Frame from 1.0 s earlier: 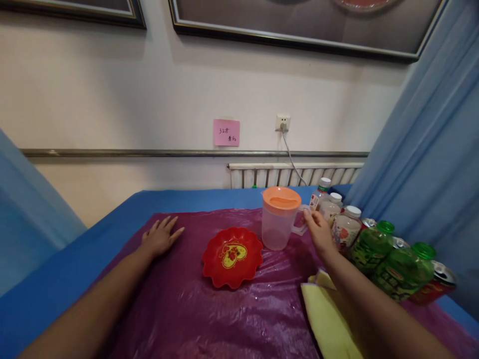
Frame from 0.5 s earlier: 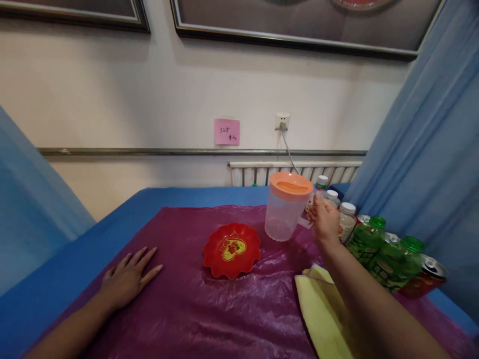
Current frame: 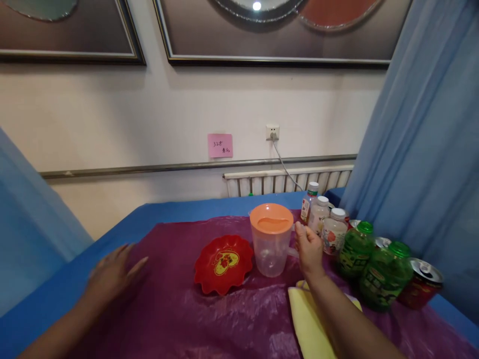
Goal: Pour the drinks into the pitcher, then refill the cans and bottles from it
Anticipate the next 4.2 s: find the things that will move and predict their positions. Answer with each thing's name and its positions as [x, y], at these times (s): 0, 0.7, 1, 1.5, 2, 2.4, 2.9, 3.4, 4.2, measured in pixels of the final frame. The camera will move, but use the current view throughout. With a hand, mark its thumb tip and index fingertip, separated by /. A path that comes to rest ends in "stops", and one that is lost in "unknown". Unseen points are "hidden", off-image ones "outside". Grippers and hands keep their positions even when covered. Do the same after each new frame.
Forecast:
orange pitcher lid: [271, 218] [277, 204] [242, 198] [155, 291] [158, 295] stops
red scalloped plastic dish: [224, 264] [224, 264] [224, 264] [224, 264] [224, 264] [227, 258] [209, 222] [230, 190] [254, 187]
left hand: [149, 256]/[143, 247] [273, 205]/[272, 206] [240, 200]/[241, 199] [151, 302]/[149, 305] [207, 271]/[201, 273] [207, 267]/[202, 274] [187, 229]/[178, 235] [204, 190]/[197, 193] [229, 179]/[229, 184]

